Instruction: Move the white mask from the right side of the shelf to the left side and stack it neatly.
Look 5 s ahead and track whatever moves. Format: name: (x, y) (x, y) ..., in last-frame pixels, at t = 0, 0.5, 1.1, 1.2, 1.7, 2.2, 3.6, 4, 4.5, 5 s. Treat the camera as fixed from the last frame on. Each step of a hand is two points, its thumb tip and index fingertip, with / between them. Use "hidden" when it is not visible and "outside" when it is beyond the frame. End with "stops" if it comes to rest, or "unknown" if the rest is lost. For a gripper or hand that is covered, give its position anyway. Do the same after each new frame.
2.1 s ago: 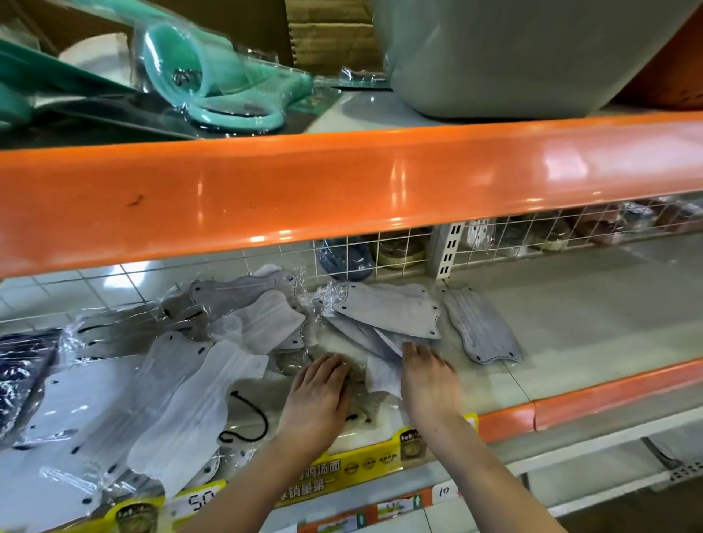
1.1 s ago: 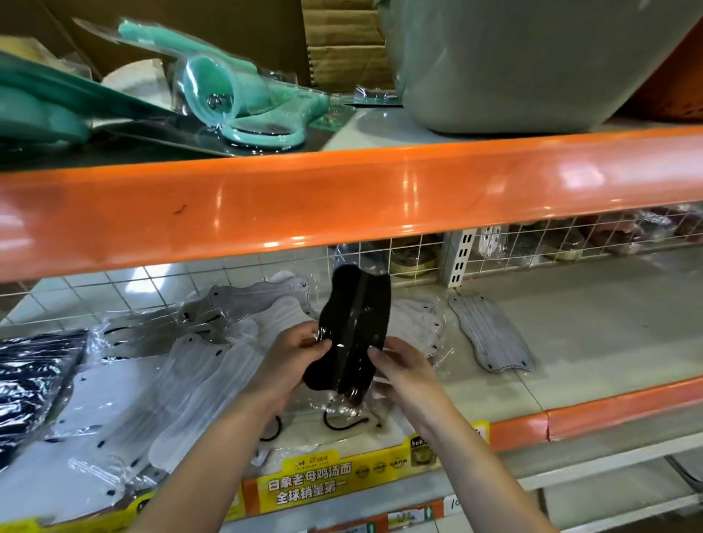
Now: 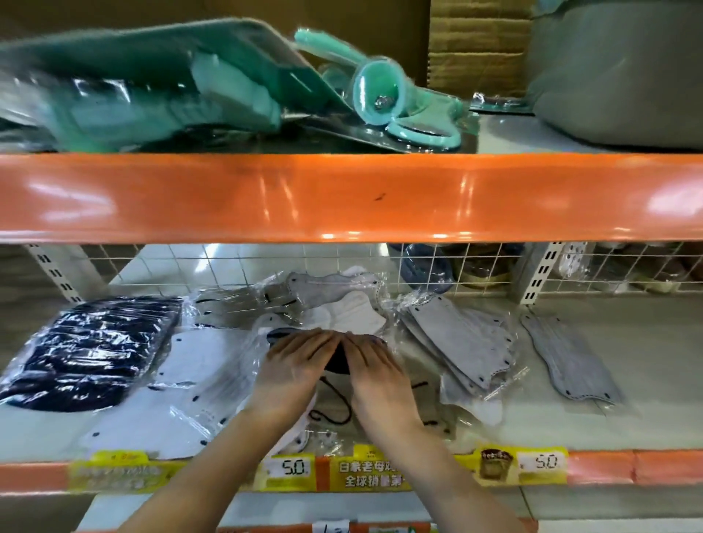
black mask in clear wrapper: (330, 348) (239, 349) (128, 381) (118, 383) (122, 386) (111, 375) (85, 388) stops
left hand: (320, 357)/(335, 343) (187, 355)/(213, 339) (48, 380)/(82, 360) (41, 383)/(71, 364) (46, 417)/(76, 392) (18, 390)/(74, 350) (309, 372)/(317, 361) (406, 381)/(406, 361) (429, 374)/(424, 356) (429, 380)/(428, 367)
right hand: (358, 375)/(343, 346) (229, 372)/(226, 348) (94, 379)/(98, 361) (85, 380)/(91, 356) (48, 439)/(82, 405) (20, 394)/(82, 359) (313, 380)/(318, 365) (411, 396)/(414, 381) (445, 364)/(462, 332) (453, 364)/(449, 339)

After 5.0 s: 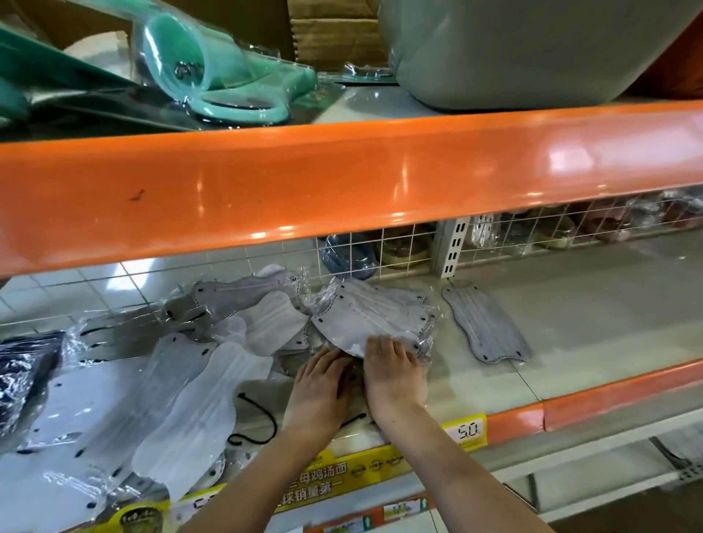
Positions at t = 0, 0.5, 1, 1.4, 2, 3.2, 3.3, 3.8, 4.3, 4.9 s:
black mask in clear wrapper: hidden (361, 316) (349, 349) (322, 344) (185, 362) outside outside outside outside outside
left hand: (354, 374)/(356, 359) (346, 342)/(342, 345) (320, 378)/(321, 350) (282, 407)/(300, 353) (118, 396)/(153, 365) outside outside outside outside (17, 425)/(39, 400)
right hand: (379, 352)/(374, 327) (370, 355)/(367, 341) (373, 335)/(366, 334) (331, 356)/(332, 344) (208, 386)/(180, 355) outside outside outside outside (33, 436)/(69, 399)

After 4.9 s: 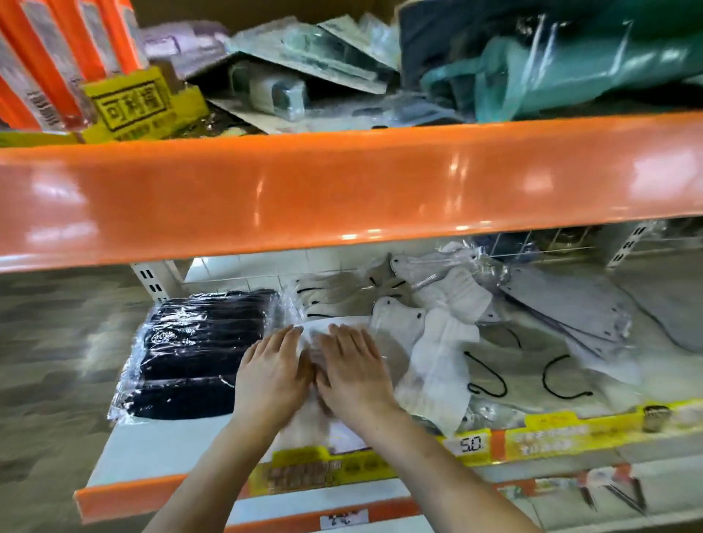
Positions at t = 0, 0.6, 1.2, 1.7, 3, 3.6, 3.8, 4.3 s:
black mask in clear wrapper: hidden hidden hidden hidden (601, 331) (566, 339) (530, 337) (428, 344)
left hand: (306, 359)/(297, 343) (457, 344)/(440, 337) (550, 363)/(536, 350) (555, 363)/(544, 358) (539, 339)/(555, 316) (500, 380)/(535, 343) (473, 367)/(508, 337) (386, 354)/(401, 335)
right hand: (318, 369)/(320, 344) (472, 348)/(466, 338) (573, 350)/(564, 345) (570, 334)/(585, 298) (602, 326)/(584, 321) (575, 343)/(608, 306) (529, 368)/(531, 329) (454, 377)/(431, 337)

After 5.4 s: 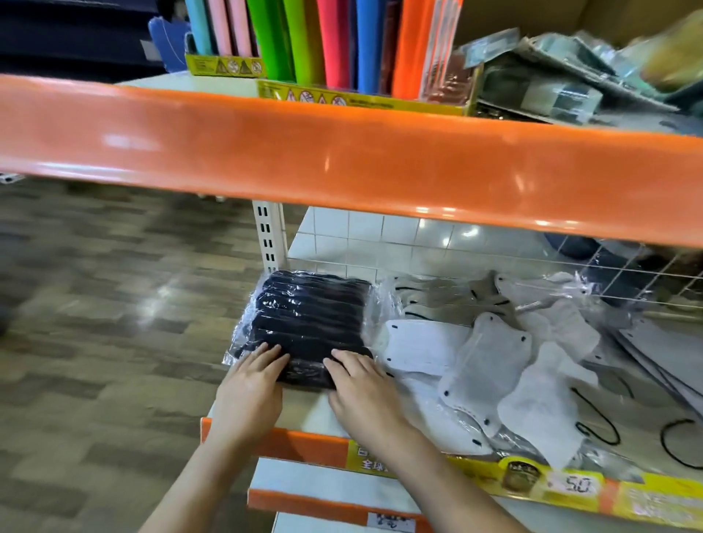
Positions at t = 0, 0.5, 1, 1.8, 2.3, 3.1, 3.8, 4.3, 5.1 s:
black mask in clear wrapper: (306, 368) (305, 366) (304, 360) (298, 360) (277, 368) stops
left hand: (270, 381)/(282, 364) (287, 357)/(260, 324) (269, 350)/(259, 329) (257, 349)/(241, 335) (366, 356)/(367, 340) (616, 395)/(605, 376) (659, 425)/(650, 400) (693, 414)/(673, 393) (683, 391)/(673, 341)
right hand: (328, 404)/(327, 376) (319, 384)/(324, 341) (314, 380)/(323, 348) (305, 380)/(313, 366) (390, 358)/(385, 351) (643, 398)/(617, 380) (676, 416)/(701, 387) outside outside

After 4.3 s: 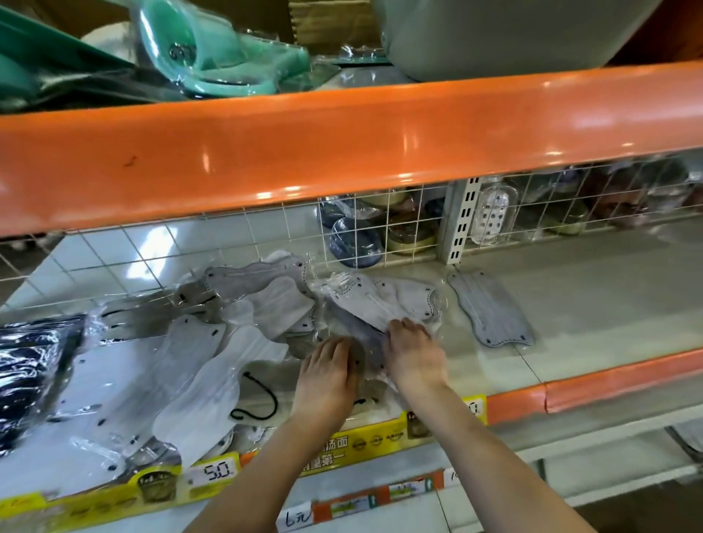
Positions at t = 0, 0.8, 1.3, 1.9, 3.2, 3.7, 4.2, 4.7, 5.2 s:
black mask in clear wrapper: hidden (374, 321) (316, 336) (217, 348) (30, 435) (38, 423) (18, 427) outside outside
left hand: (356, 357)/(353, 341) (325, 343)/(311, 298) (315, 381)/(304, 342) (139, 362)/(172, 341) outside outside outside (62, 392)/(83, 375) (233, 367)/(243, 351)
right hand: (388, 328)/(391, 323) (388, 319)/(387, 309) (327, 340)/(324, 330) (230, 380)/(209, 351) outside outside outside (83, 388)/(97, 364) (246, 373)/(250, 349)

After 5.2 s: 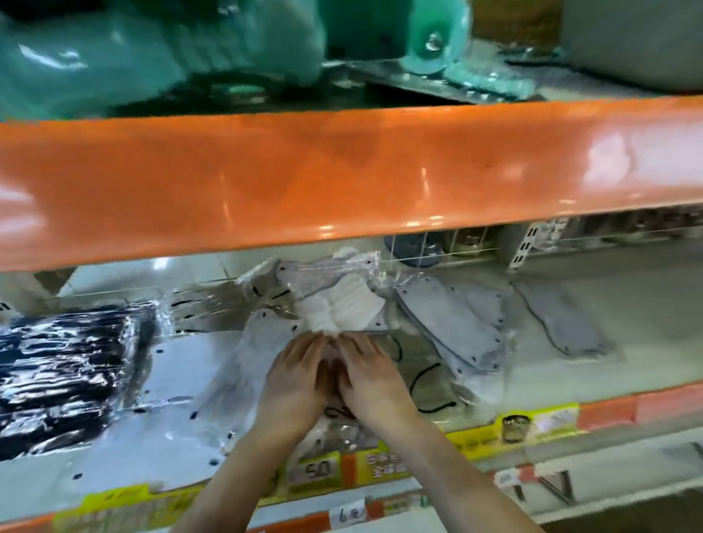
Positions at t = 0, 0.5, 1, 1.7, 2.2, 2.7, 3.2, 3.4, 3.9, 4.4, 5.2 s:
black mask in clear wrapper: hidden hidden hidden (478, 323) (464, 349) (401, 345) (300, 368) (242, 367) (101, 389) (34, 432) (37, 429)
left hand: (325, 364)/(327, 348) (419, 369)/(414, 349) (434, 371)/(418, 364) (460, 350)/(441, 339) (413, 360)/(413, 328) (372, 380)/(382, 355) (261, 375)/(285, 348) (198, 380)/(221, 354) (57, 414)/(85, 379) outside/(14, 427) (35, 451)/outside
right hand: (339, 371)/(333, 346) (442, 363)/(430, 348) (445, 380)/(462, 355) (483, 360)/(480, 337) (488, 346)/(487, 342) (424, 360)/(434, 341) (338, 396)/(317, 365) (292, 394)/(268, 361) (175, 413)/(147, 386) (86, 444)/(65, 425) (63, 444)/(77, 407)

